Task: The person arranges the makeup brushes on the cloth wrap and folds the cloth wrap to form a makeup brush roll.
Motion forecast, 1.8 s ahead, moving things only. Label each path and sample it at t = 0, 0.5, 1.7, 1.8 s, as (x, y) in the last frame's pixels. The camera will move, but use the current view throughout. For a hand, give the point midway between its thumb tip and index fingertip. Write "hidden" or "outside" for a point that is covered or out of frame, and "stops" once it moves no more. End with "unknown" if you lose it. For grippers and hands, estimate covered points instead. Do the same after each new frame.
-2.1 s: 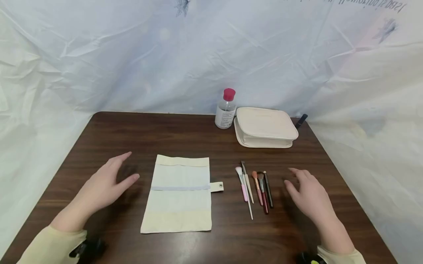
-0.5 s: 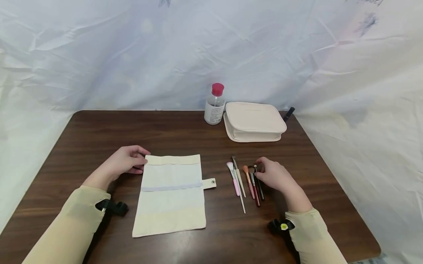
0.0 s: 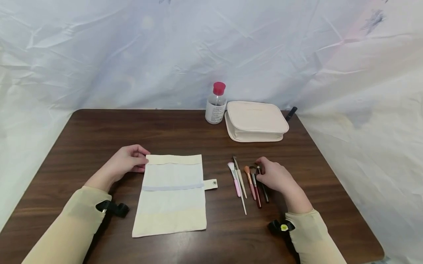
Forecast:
thin black makeup brush: (263, 185) (264, 182) (261, 175) (261, 174)
right hand: (260, 170) (263, 168) (265, 159) (264, 159)

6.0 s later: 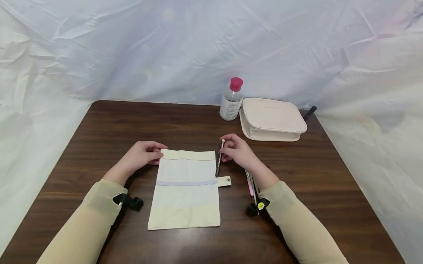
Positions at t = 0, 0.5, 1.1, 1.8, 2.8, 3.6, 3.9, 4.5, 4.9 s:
thin black makeup brush: (220, 158) (217, 161) (214, 163) (213, 166) (212, 172) (212, 175) stops
right hand: (222, 145) (219, 147) (215, 149) (211, 153) (210, 158) stops

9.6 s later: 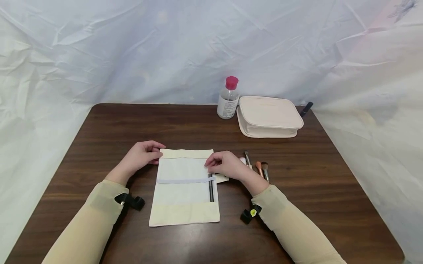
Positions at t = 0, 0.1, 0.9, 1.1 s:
right hand: (208, 170) (208, 170) (207, 168) (213, 162)

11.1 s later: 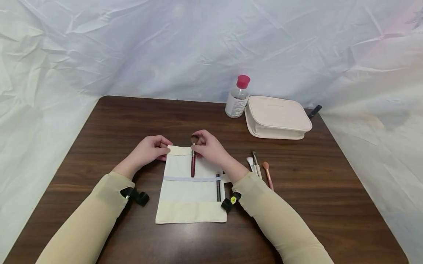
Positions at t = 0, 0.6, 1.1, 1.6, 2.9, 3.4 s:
dark red makeup brush: (194, 157) (183, 157) (177, 157) (176, 161) (173, 177) (173, 180)
right hand: (192, 141) (182, 140) (178, 141) (175, 145) (172, 157) (172, 160)

